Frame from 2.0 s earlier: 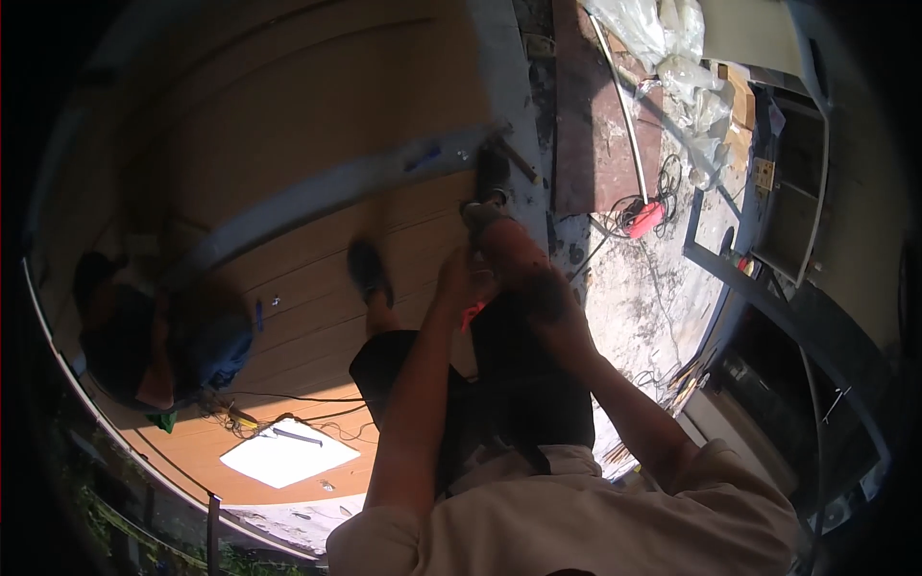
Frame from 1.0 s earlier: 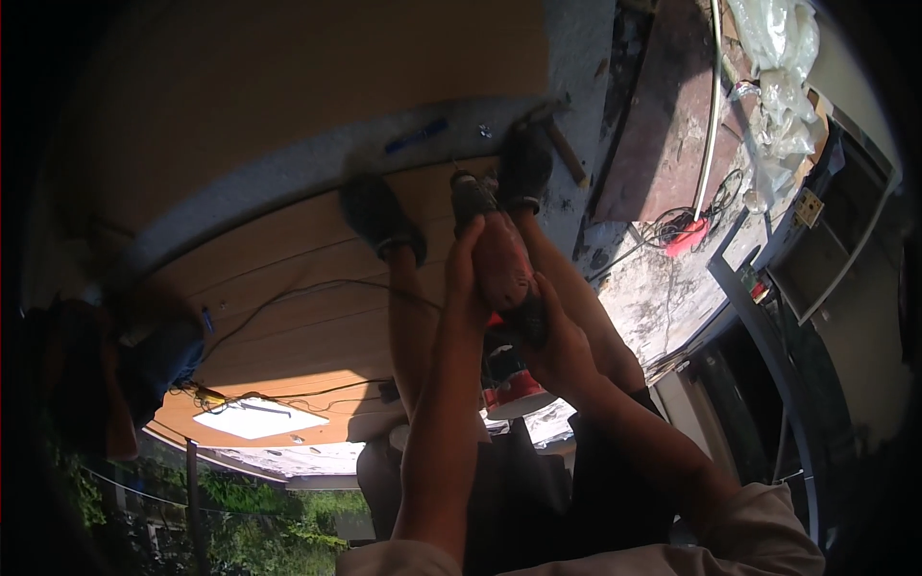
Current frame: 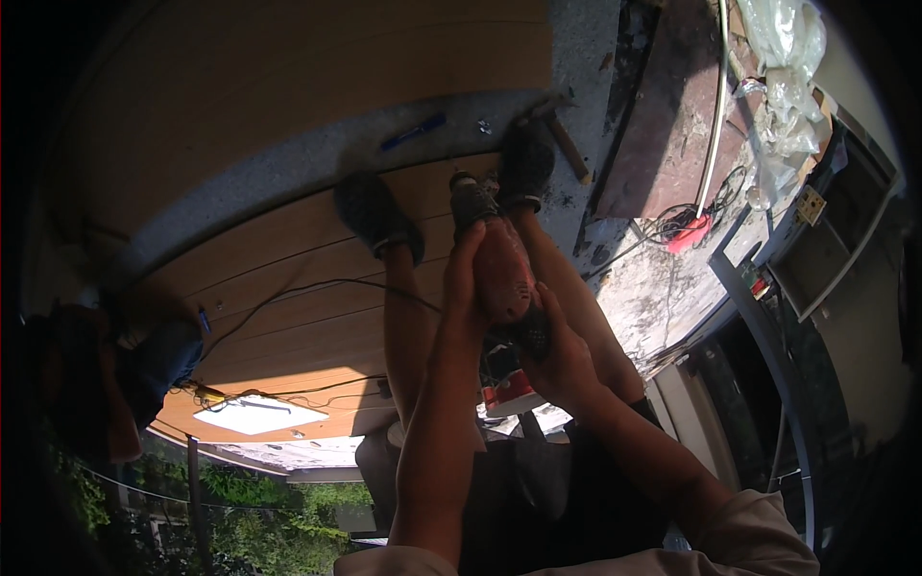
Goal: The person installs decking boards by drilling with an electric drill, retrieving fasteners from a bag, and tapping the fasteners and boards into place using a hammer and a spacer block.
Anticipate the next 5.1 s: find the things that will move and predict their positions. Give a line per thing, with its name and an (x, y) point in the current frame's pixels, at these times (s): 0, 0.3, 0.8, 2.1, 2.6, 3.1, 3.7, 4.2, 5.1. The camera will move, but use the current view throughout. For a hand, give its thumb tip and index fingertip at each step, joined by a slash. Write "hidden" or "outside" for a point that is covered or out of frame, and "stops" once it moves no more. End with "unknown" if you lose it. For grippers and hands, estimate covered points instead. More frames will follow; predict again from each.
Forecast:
left hand: (479, 224)/(501, 223) (475, 224)/(499, 225) (478, 224)/(503, 227) (479, 224)/(504, 230) (483, 222)/(509, 223) (483, 216)/(509, 211) (484, 221)/(513, 223) (483, 230)/(509, 229) (492, 238)/(499, 228)
right hand: (523, 348)/(544, 282) (517, 349)/(542, 282) (525, 349)/(545, 281) (524, 348)/(546, 277) (530, 335)/(550, 268) (532, 317)/(548, 246) (535, 324)/(554, 257) (529, 339)/(552, 272) (524, 350)/(554, 281)

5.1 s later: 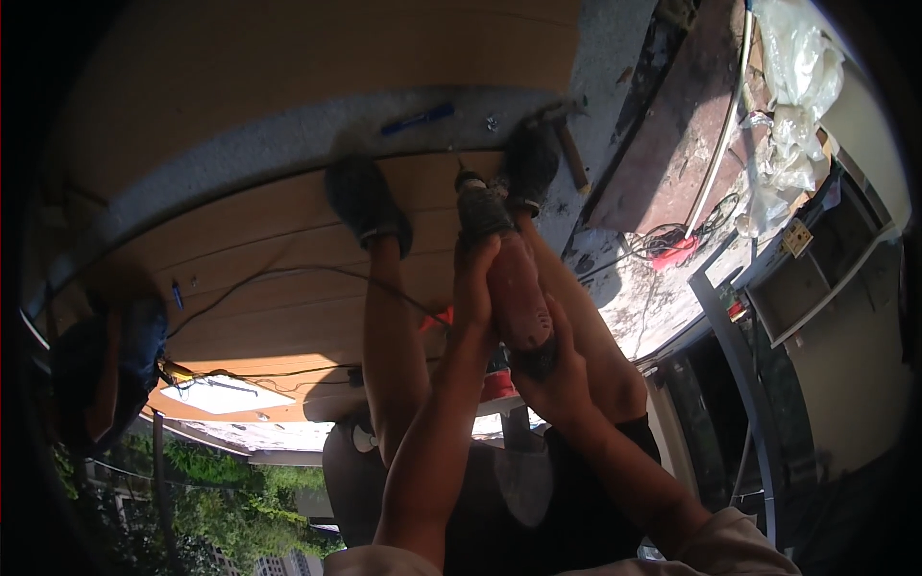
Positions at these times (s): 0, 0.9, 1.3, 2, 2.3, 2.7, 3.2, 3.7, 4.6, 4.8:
left hand: (494, 243)/(499, 233) (491, 233)/(499, 226) (490, 230)/(501, 227) (494, 239)/(494, 229) (496, 245)/(495, 235) (489, 245)/(504, 243) (484, 245)/(491, 241) (489, 250)/(478, 233) stops
right hand: (515, 362)/(553, 296) (510, 350)/(548, 285) (513, 349)/(550, 282) (511, 358)/(550, 297) (510, 362)/(548, 300) (499, 365)/(543, 306) (491, 356)/(534, 303) (480, 357)/(524, 312) (483, 350)/(529, 305) (482, 350)/(528, 304)

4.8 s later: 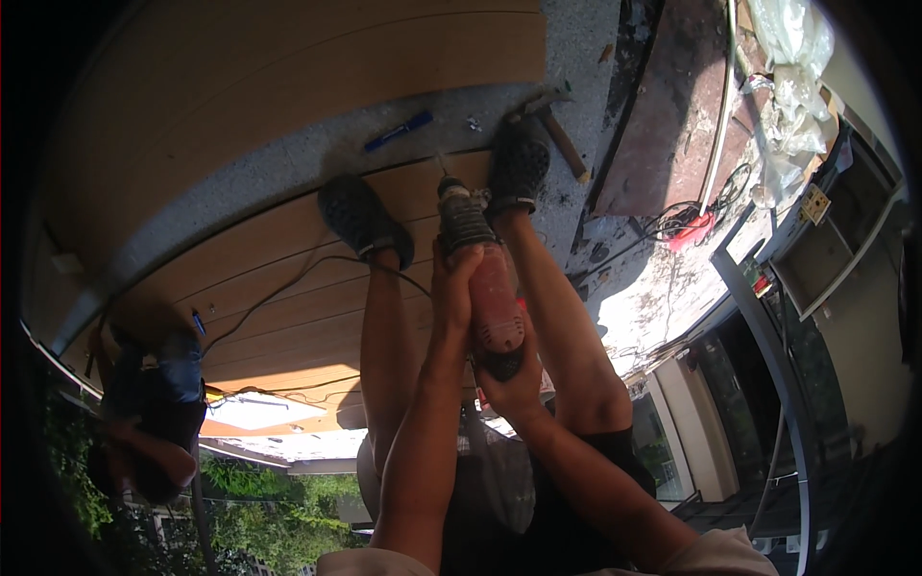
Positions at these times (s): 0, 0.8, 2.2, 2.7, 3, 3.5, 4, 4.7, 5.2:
red electric drill: (487, 279) (488, 268) (488, 239) (505, 257) (516, 297) (394, 366) (232, 406) (326, 446) (310, 373)
left hand: (478, 252)/(468, 236) (474, 237)/(472, 229) (471, 200)/(487, 202) (488, 217)/(501, 217) (493, 254)/(491, 238) (367, 364)/(402, 313) (278, 442)/(194, 390) (337, 445)/(324, 447) (315, 368)/(314, 380)
right hand: (481, 356)/(522, 306) (486, 344)/(526, 288) (490, 309)/(525, 248) (499, 336)/(546, 268) (509, 386)/(554, 320) (424, 464)/(465, 398) (544, 350)/(552, 310) (567, 292)/(564, 265) (298, 233)/(288, 222)

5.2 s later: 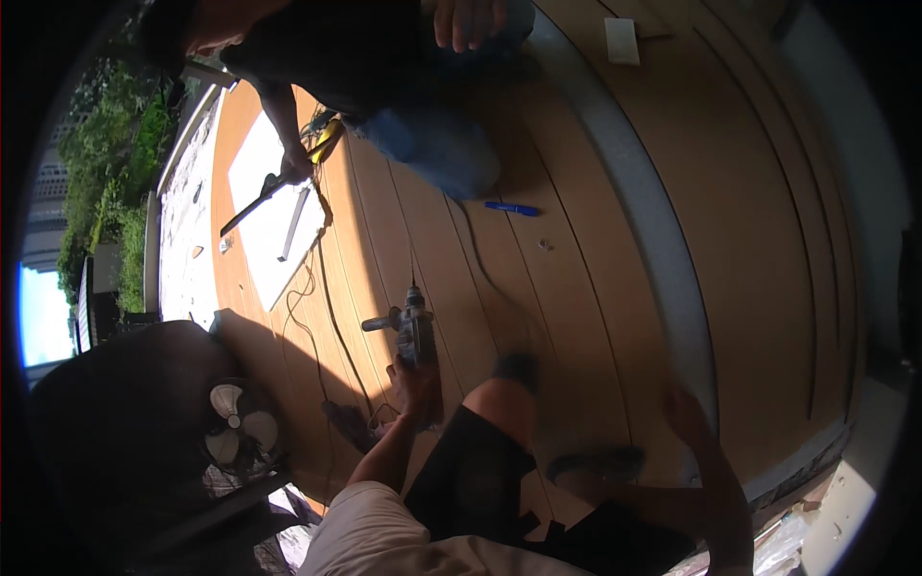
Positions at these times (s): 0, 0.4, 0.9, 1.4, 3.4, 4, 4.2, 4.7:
red electric drill: (419, 354) (429, 348) (434, 345) (442, 330) stops
left hand: (435, 367)/(401, 355) (451, 358)/(419, 345) (459, 355)/(423, 347) (430, 349)/(425, 349) (591, 432)/(590, 424) (490, 293)/(486, 283) (514, 283)/(510, 273) (542, 243)/(542, 229)
right hand: (670, 401)/(673, 388) (691, 370)/(692, 350) (715, 397)/(718, 377) (721, 409)/(722, 398) (601, 453)/(613, 446) (606, 456)/(614, 452) (605, 460)/(613, 457) (612, 453)/(617, 453)

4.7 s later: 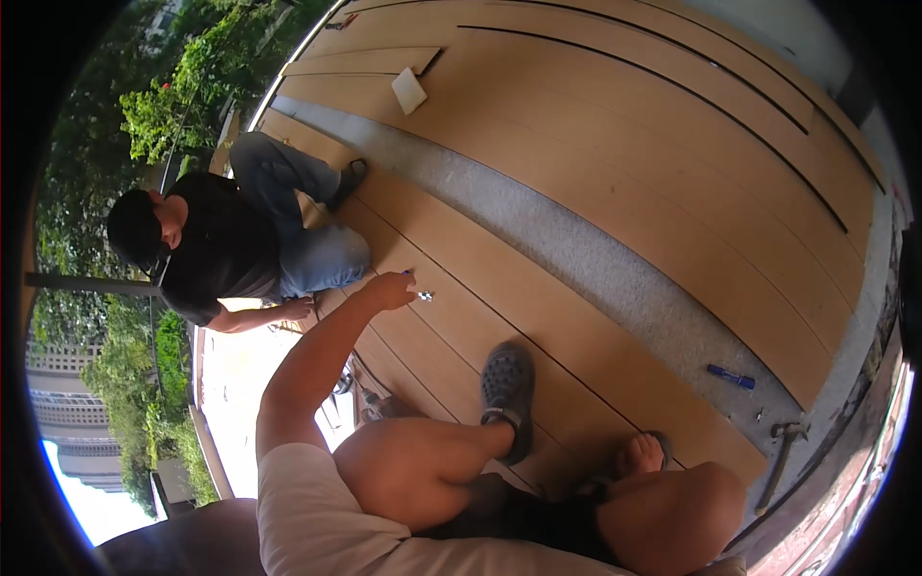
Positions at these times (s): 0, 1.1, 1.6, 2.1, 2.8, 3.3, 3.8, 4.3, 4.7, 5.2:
blue marker pen: (730, 376) (730, 376) (730, 376) (730, 376) (747, 245) (758, 188) stops
small metal decking clip: (759, 415) (759, 415) (759, 415) (759, 415) (759, 415) (759, 415) (759, 415) (759, 415) (742, 412) (722, 408)
left hand: (415, 298)/(413, 287) (464, 350)/(463, 345) (490, 327)/(483, 323) (501, 329)/(496, 324) (510, 354)/(503, 347) (472, 347)/(466, 335) (498, 336)/(493, 322) (494, 343)/(489, 330) (497, 351)/(492, 338) (483, 364)/(487, 351)
right hand: (623, 451)/(628, 448) (640, 466)/(648, 449) (608, 446)/(615, 446) (641, 425)/(647, 415) (753, 301)/(758, 285) (628, 430)/(633, 420) (632, 434)/(638, 423) (752, 432)/(757, 425) (771, 417)/(775, 408) (729, 417)/(728, 406)

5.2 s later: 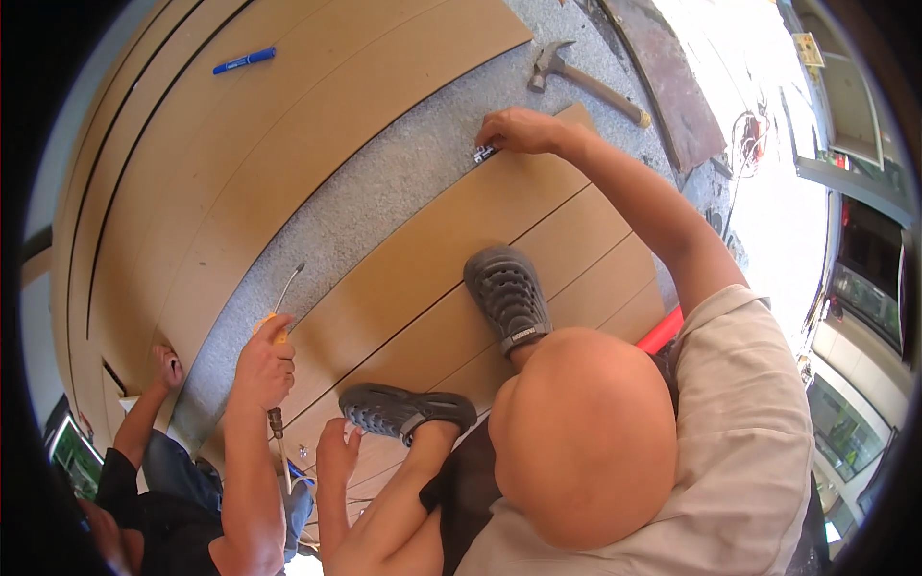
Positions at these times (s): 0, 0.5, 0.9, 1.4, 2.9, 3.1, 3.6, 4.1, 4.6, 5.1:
claw hammer: (582, 81) (582, 81) (582, 81) (582, 81) (491, 82) (495, 92) (513, 90) (514, 93) (528, 96) (537, 112)
left hand: (360, 430)/(351, 419) (344, 431)/(334, 417) (395, 317)/(393, 289) (387, 515)/(340, 499) (425, 231)/(419, 222) (427, 233)/(416, 215) (428, 233)/(417, 215) (429, 235)/(418, 217) (427, 239)/(416, 217) (433, 233)/(416, 217)
right hand: (496, 146)/(482, 145) (494, 147)/(481, 151) (509, 144)/(488, 152) (506, 142)/(490, 136) (477, 100)/(467, 92) (484, 108)/(474, 102) (496, 99)/(492, 91) (496, 108)/(493, 97) (511, 110)/(504, 99) (514, 108)/(520, 114)

